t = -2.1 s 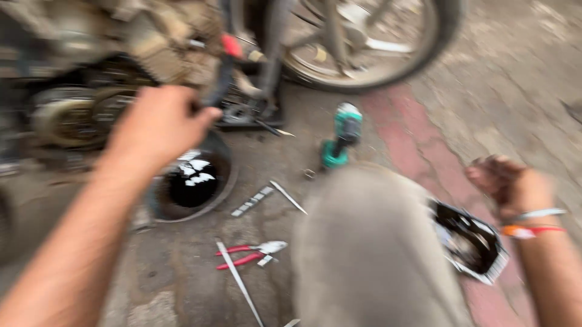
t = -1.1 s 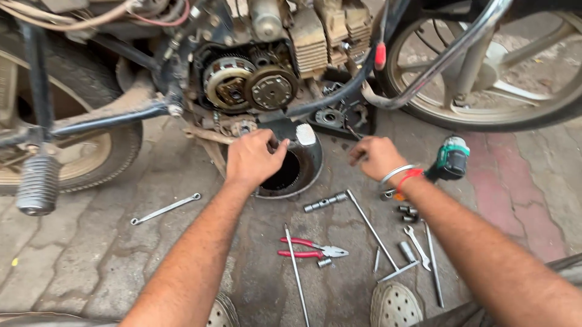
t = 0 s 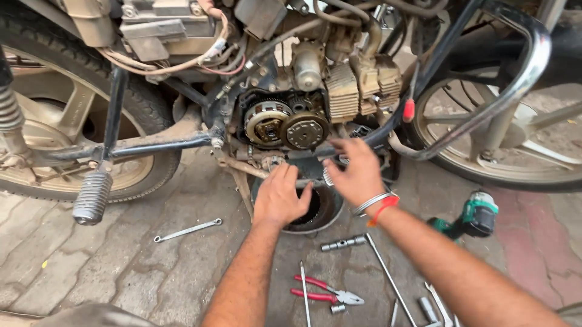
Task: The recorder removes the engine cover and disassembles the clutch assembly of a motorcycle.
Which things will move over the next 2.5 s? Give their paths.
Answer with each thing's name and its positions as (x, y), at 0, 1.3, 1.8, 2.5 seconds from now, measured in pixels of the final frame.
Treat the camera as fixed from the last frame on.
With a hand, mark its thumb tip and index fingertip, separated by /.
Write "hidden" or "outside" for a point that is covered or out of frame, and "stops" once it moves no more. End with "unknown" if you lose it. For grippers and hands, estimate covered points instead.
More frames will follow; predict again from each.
right hand: (330, 164)/(333, 145) (310, 137)/(314, 129) (316, 132)/(315, 129) (329, 123)/(328, 126)

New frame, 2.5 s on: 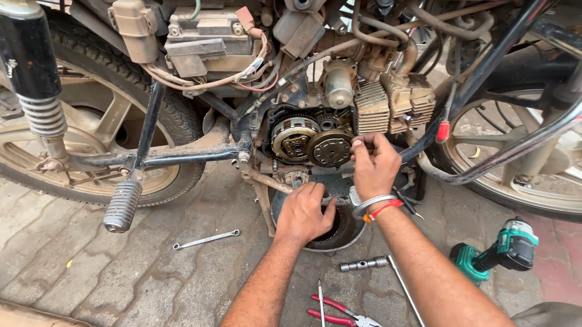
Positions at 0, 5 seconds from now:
left hand: (332, 200)/(320, 197) (329, 110)/(322, 108)
right hand: (361, 137)/(359, 140) (552, 232)/(555, 232)

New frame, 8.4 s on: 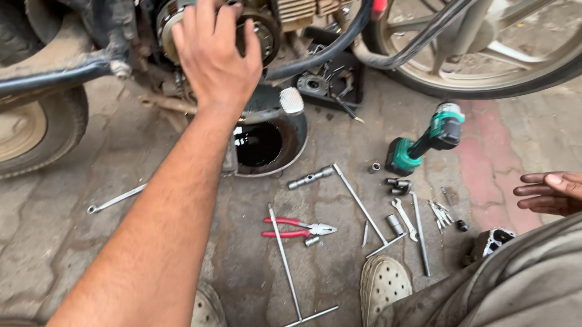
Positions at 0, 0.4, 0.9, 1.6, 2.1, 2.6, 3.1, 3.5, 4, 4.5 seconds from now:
steel tubular socket wrench: (311, 178) (311, 178) (311, 178) (314, 178) (321, 196) (323, 196) (317, 195) (322, 202) (309, 202) (309, 202)
left hand: (245, 26)/(236, 15) (240, 27)/(233, 11) (323, 84)/(307, 62) (303, 192)/(302, 181) (309, 207)/(311, 194) (310, 203)/(309, 187) (306, 202)/(305, 192) (316, 198)/(313, 194) outside (178, 89)/(146, 79)

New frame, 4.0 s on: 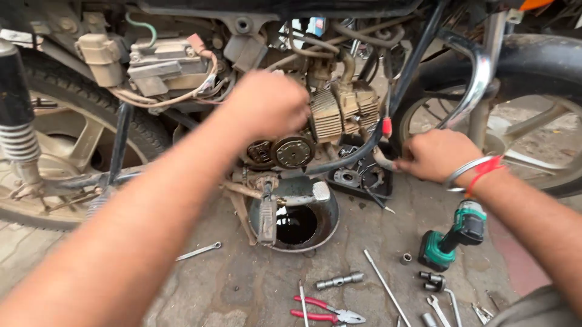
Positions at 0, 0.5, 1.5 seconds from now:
left hand: (296, 115)/(288, 114) (246, 181)/(228, 174) (249, 137)/(235, 133)
right hand: (399, 169)/(416, 159) (470, 205)/(474, 193) (387, 182)/(394, 174)

